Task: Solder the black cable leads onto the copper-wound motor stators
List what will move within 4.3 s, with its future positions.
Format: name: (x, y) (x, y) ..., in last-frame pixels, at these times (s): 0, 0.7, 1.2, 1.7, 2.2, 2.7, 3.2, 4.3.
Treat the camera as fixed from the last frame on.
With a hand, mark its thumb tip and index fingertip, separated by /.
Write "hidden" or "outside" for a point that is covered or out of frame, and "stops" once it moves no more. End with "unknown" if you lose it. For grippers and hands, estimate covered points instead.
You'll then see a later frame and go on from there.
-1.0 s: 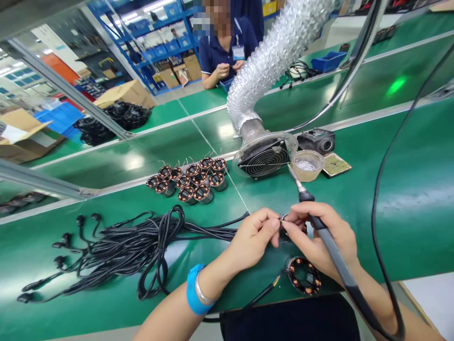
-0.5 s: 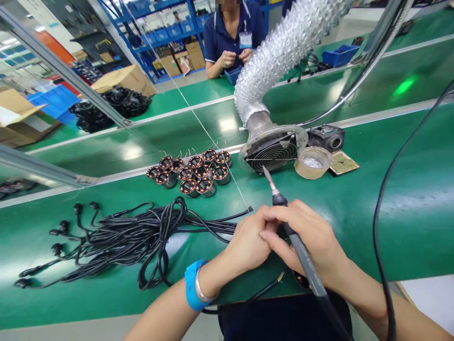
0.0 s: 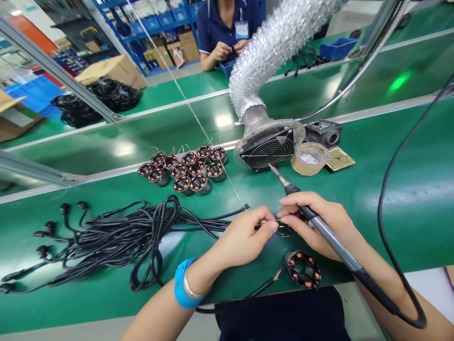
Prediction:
soldering iron: (317, 224) (341, 221) (347, 222) (352, 222) (348, 242) (345, 239) (352, 242) hidden
left hand: (277, 222)/(271, 232) (271, 209)/(271, 213) (270, 209)/(271, 213) (271, 210)/(272, 214) (270, 211)/(272, 215) (270, 211)/(271, 215) (270, 211)/(272, 216) (274, 210)/(272, 218)
right hand: (287, 213)/(281, 203) (313, 213)/(317, 185) unknown

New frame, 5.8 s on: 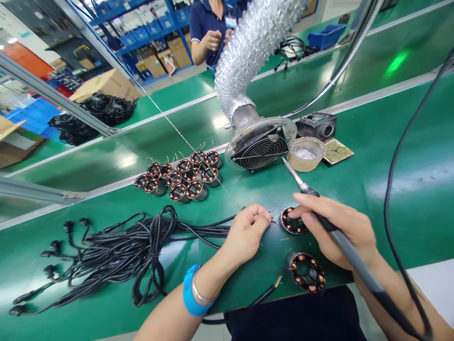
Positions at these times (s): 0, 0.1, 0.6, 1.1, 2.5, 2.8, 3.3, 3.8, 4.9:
soldering iron: (333, 232) (346, 236) (361, 241) (358, 253) (368, 258) (370, 257) (386, 257) (374, 240) (308, 244)
black power cable: (209, 242) (209, 243) (211, 243) (212, 242) (212, 244) (212, 244) (233, 220) hidden (206, 249)
right hand: (303, 217)/(293, 201) (316, 226)/(310, 203) (328, 235)/(319, 223) (329, 246)/(314, 235) (336, 250)/(323, 236) (338, 248)/(325, 232) (346, 248)/(331, 232) (340, 225)/(331, 200) (287, 227)/(277, 224)

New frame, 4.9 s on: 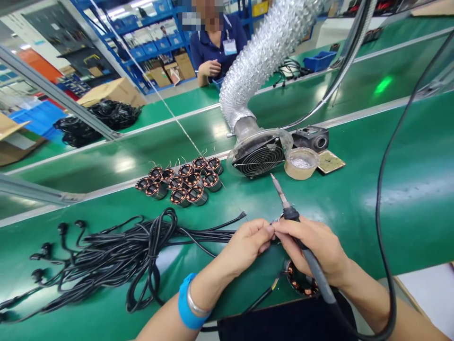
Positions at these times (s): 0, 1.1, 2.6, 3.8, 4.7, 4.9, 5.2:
soldering iron: (304, 246) (313, 240) (360, 271) (363, 272) (373, 272) (374, 273) (384, 269)
black power cable: (206, 251) (216, 254) stops
right hand: (284, 231)/(274, 227) (288, 227)/(286, 216) (331, 260)/(317, 247) (333, 262)/(319, 252) (341, 261)/(328, 248) (343, 260)/(329, 248) (348, 256)/(337, 239)

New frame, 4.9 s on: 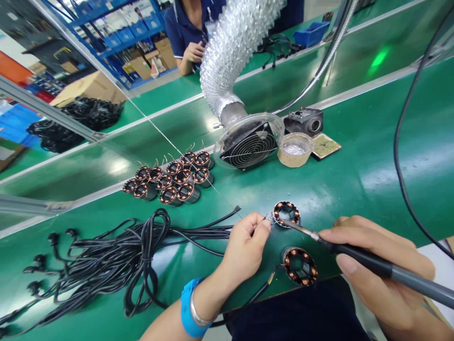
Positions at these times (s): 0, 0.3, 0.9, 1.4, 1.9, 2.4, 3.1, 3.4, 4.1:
soldering iron: (373, 263) (383, 258) (338, 199) (305, 239) (308, 243) (309, 236) (312, 225) (313, 225) (303, 222)
black power cable: (211, 250) (211, 250) (205, 249) (207, 250) (208, 248) (208, 248) (205, 247) (204, 245) (199, 249)
left hand: (269, 219)/(263, 236) (270, 219)/(263, 236) (265, 218)/(261, 231) (264, 219)/(266, 227) (264, 220)/(267, 226) (268, 221)/(266, 228) (276, 224)/(274, 232) (271, 222)/(267, 227) (271, 220)/(273, 223)
right hand: (340, 250)/(325, 240) (345, 245)/(334, 230) (306, 187)/(299, 178) (281, 226)/(272, 227) (283, 229)/(273, 231) (283, 226)/(278, 223) (286, 218)/(284, 215) (284, 221)/(281, 211) (278, 221)/(273, 208)

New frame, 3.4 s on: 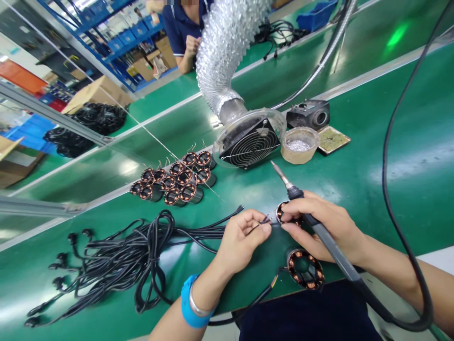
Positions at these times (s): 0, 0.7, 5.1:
soldering iron: (318, 227) (307, 224) hidden
copper-wound motor stator: (288, 214) (287, 218) (160, 132)
black power cable: (206, 247) (196, 254) (75, 159)
left hand: (274, 223)/(270, 228) (274, 221)/(276, 224) (137, 222)/(149, 206)
right hand: (288, 222)/(283, 213) (281, 222)/(274, 210) unknown

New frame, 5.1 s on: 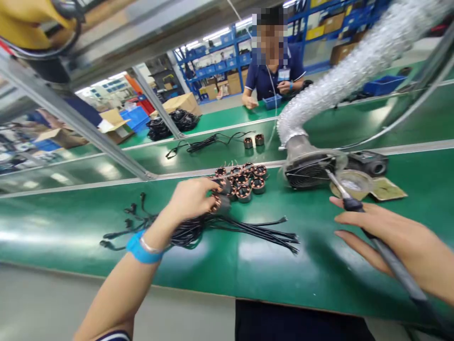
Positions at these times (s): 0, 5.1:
left hand: (211, 197)/(218, 190) (214, 209)/(206, 212)

